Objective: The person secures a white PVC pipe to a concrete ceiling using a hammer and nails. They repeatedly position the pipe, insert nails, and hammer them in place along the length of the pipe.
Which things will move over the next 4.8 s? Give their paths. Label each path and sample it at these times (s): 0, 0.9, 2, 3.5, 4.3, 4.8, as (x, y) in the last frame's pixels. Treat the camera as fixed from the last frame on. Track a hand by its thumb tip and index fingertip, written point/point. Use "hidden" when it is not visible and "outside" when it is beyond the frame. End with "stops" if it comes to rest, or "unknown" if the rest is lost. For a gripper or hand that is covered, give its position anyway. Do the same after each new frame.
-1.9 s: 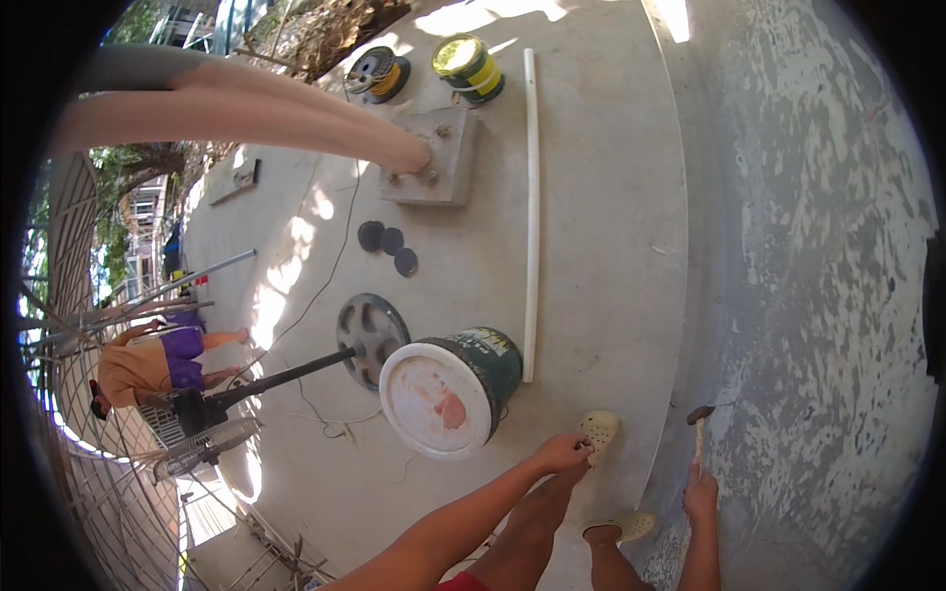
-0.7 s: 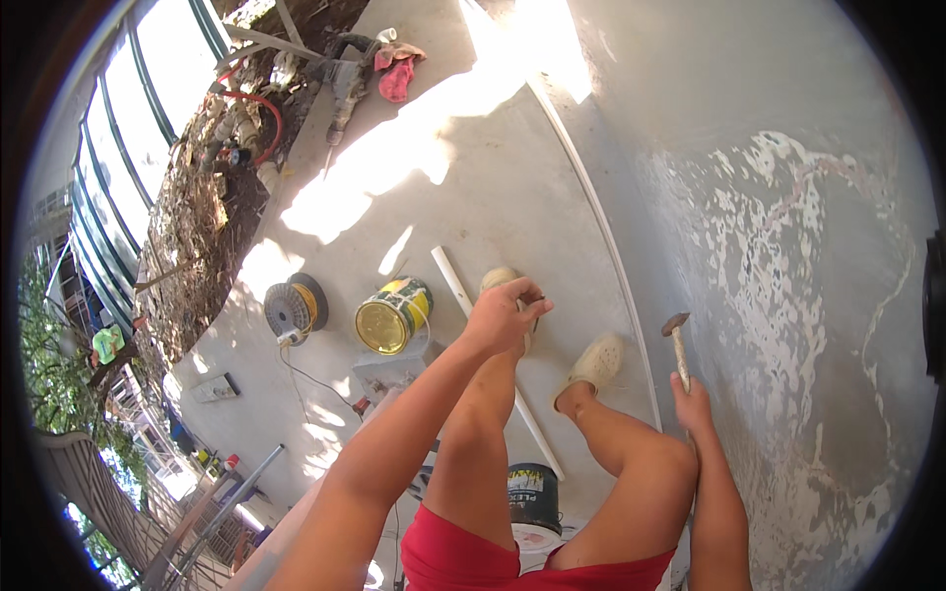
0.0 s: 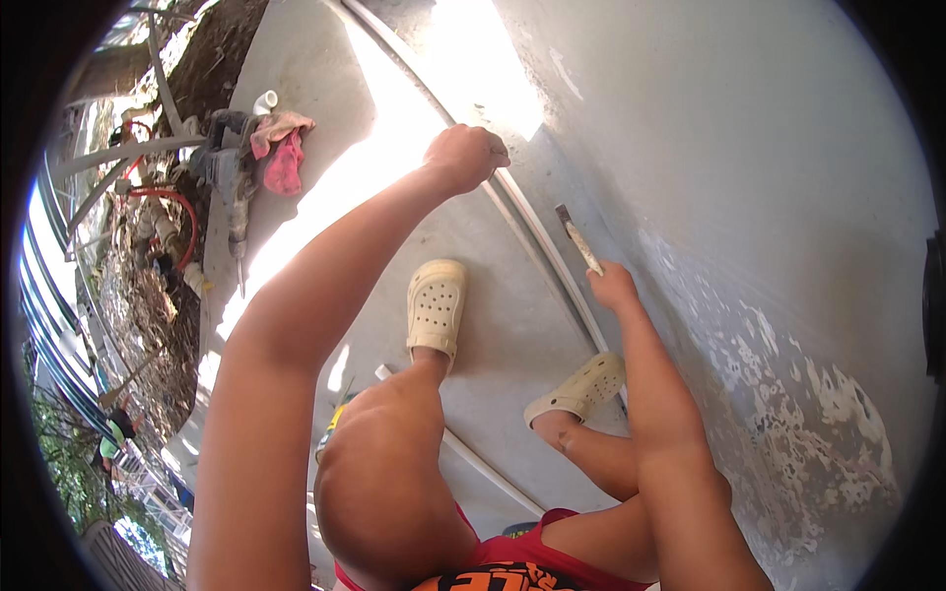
wooden-handled hammer: (581, 244) (547, 240) (552, 224) (548, 232) stops
left hand: (499, 162)/(500, 160) (522, 179)/(522, 178) (497, 185)/(509, 195) (507, 191)/(511, 190) stops
right hand: (590, 271)/(595, 273) (558, 265)/(563, 265) (557, 249)/(567, 248) (550, 252)/(559, 256) stops

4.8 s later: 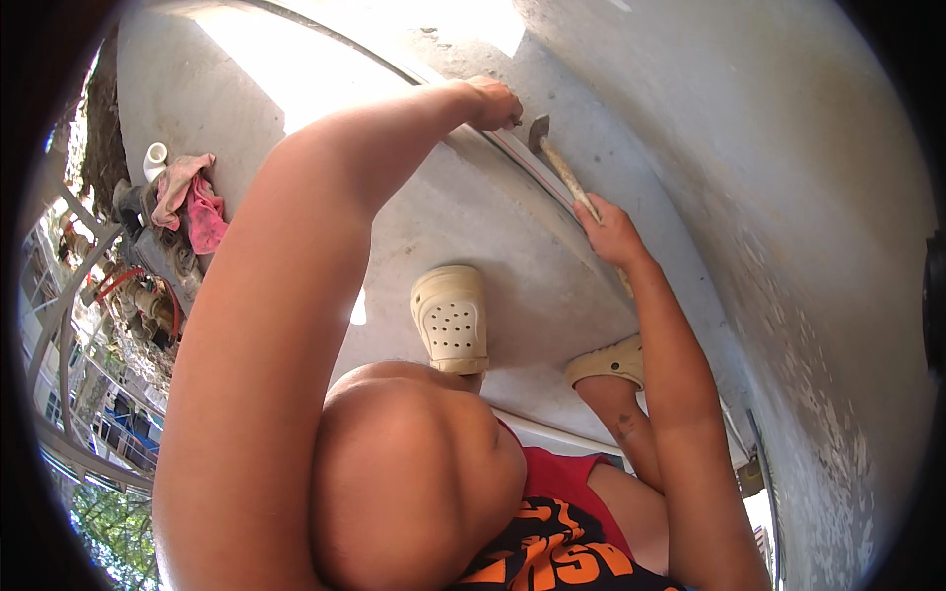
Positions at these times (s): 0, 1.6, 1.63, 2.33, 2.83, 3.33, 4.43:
wooden-handled hammer: (565, 171) (559, 164) (560, 163) (579, 152) (560, 149) (598, 155) (590, 137)
right hand: (575, 205)/(585, 198) (571, 191)/(587, 208) (572, 193)/(588, 210) (578, 183)/(585, 200) (573, 183)/(580, 184) (599, 177)/(590, 200) (578, 158)/(576, 172)

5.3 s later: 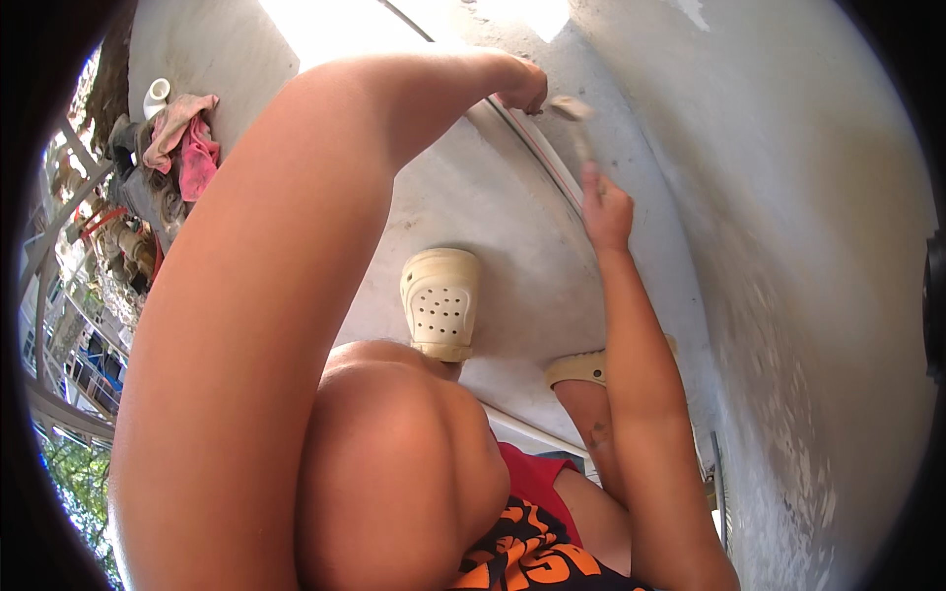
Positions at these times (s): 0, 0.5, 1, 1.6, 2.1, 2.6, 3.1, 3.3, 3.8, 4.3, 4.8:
wooden-handled hammer: (582, 148) (584, 138) (571, 146) (584, 141) (621, 137) (621, 142) (569, 155) (606, 138) (597, 145) (589, 146) (608, 139)
right hand: (586, 166)/(589, 193) (586, 155)/(591, 187) (576, 165)/(582, 195) (589, 159)/(589, 184) (616, 160)/(600, 180) (606, 163)/(596, 185) (580, 170)/(585, 191) (600, 165)/(592, 182) (588, 161)/(590, 190) (595, 165)/(597, 195) (597, 160)/(592, 184)

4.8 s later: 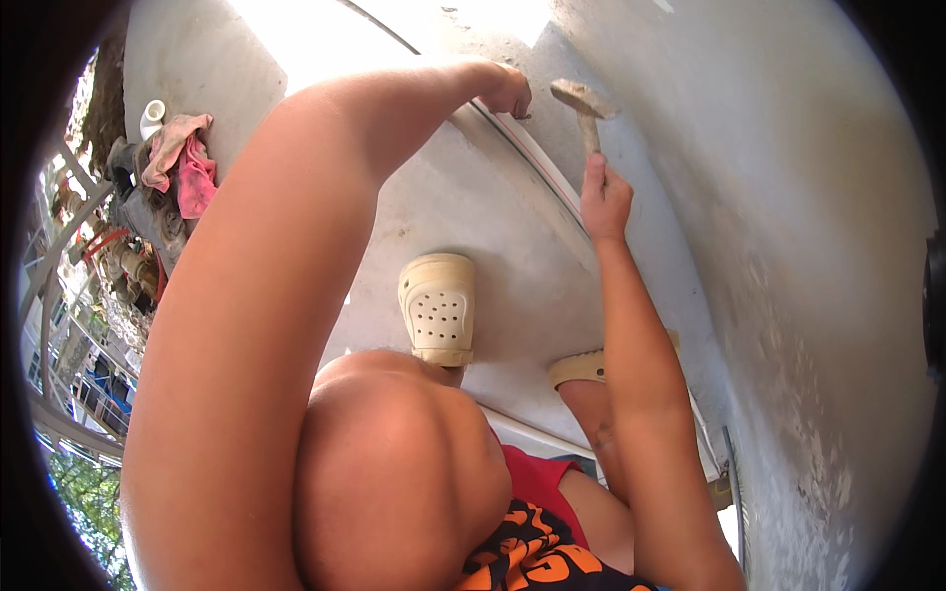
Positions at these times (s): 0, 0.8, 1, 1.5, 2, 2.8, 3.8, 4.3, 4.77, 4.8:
wooden-handled hammer: (590, 134) (628, 199) (635, 225) (598, 225) (598, 225) (598, 225) (612, 185) (475, 208) (429, 202) (430, 202)
long thin nail: (526, 115) (655, 194) (655, 194) (655, 194) (650, 181) (371, 230) (395, 184) (397, 170) (388, 182) (393, 182)
small bunch of dark nails: hidden hidden hidden (545, 92) hidden hidden (361, 196) (352, 180) (353, 186) (357, 187)
left hand: (500, 107)/(521, 118) (495, 105)/(511, 114) (505, 98)/(517, 98) (563, 110)/(562, 97) (386, 312)/(391, 310) (401, 262)/(391, 246) (377, 197)/(372, 192) (376, 183)/(370, 179) stops
right hand: (582, 156)/(580, 182) (628, 221)/(634, 250) (635, 239)/(645, 255) (637, 213)/(644, 216) (655, 190)/(653, 189) (399, 243)/(390, 236) (611, 201)/(631, 199) (489, 244)/(515, 221) (449, 231)/(472, 205) (451, 231)/(474, 204)

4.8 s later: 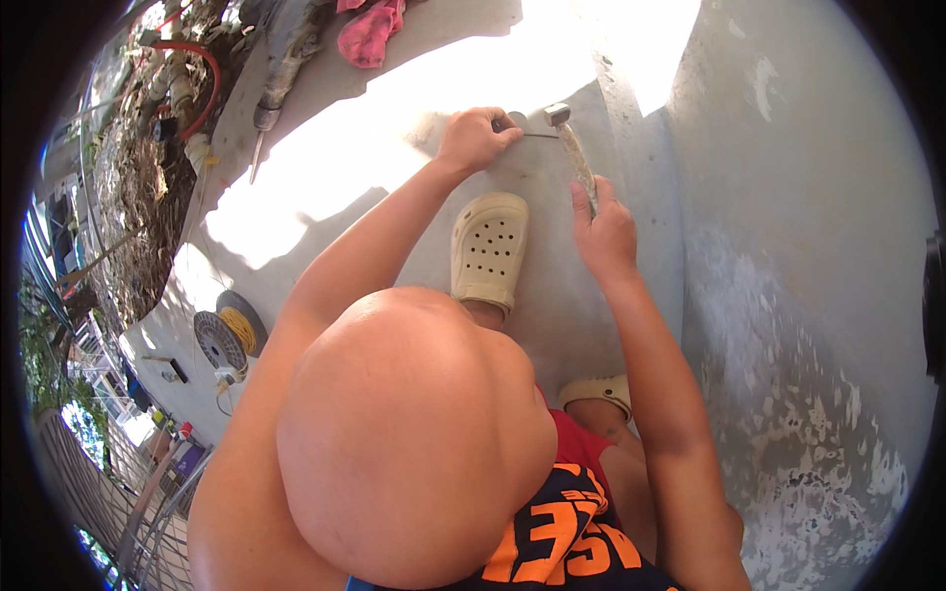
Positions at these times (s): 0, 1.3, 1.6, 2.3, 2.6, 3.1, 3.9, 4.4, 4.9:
wooden-handled hammer: (576, 157) (564, 157) (559, 158) (578, 151) (631, 171) (595, 169) (561, 160) stops
right hand: (577, 187)/(593, 183) (562, 188)/(579, 188) (561, 188)/(578, 192) (576, 175)/(592, 177) (627, 194)/(633, 201) (592, 193)/(601, 198) (565, 188)/(582, 190) (566, 183)/(582, 189) (561, 181)/(579, 186)

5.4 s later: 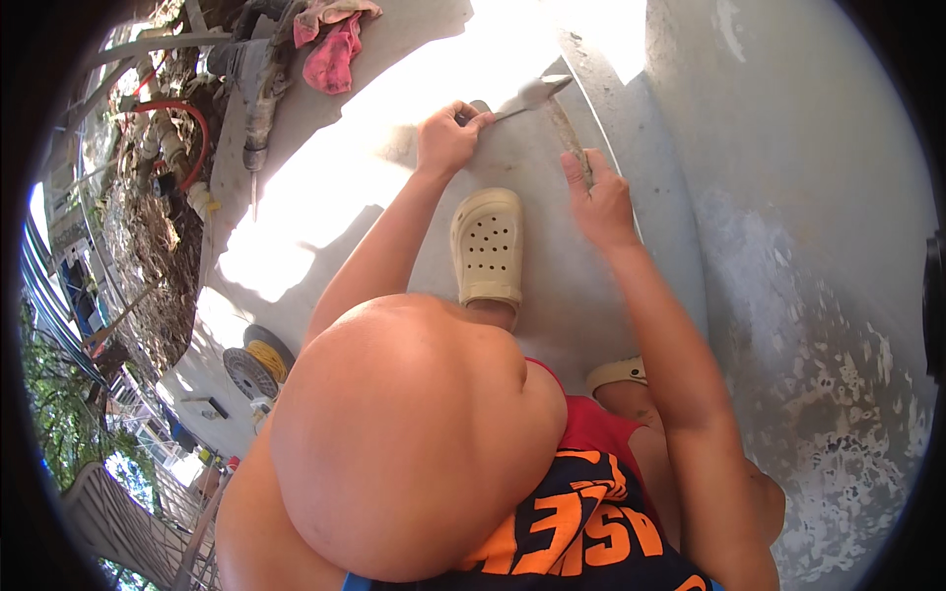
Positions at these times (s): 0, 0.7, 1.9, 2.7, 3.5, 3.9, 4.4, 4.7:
wooden-handled hammer: (569, 134) (581, 140) (567, 148) (563, 234) (549, 240) stops
long thin nail: (510, 114) (520, 115) (521, 126) (521, 126) hidden hidden (614, 168) (612, 167)
small bunch of dark nails: (463, 118) (469, 121) (474, 122) hidden (635, 177) (626, 171) stops
left hand: (491, 119)/(476, 123) (501, 126)/(486, 127) (500, 131)/(486, 131) (497, 132)/(492, 127) (595, 134)/(592, 135) (594, 139)/(592, 140) (611, 156)/(612, 163) (611, 160)/(612, 168)
right hand: (564, 158)/(579, 164) (579, 166)/(590, 170) (570, 176)/(592, 183) (580, 251)/(595, 241) (630, 171)/(629, 173) (620, 167)/(621, 166) stops

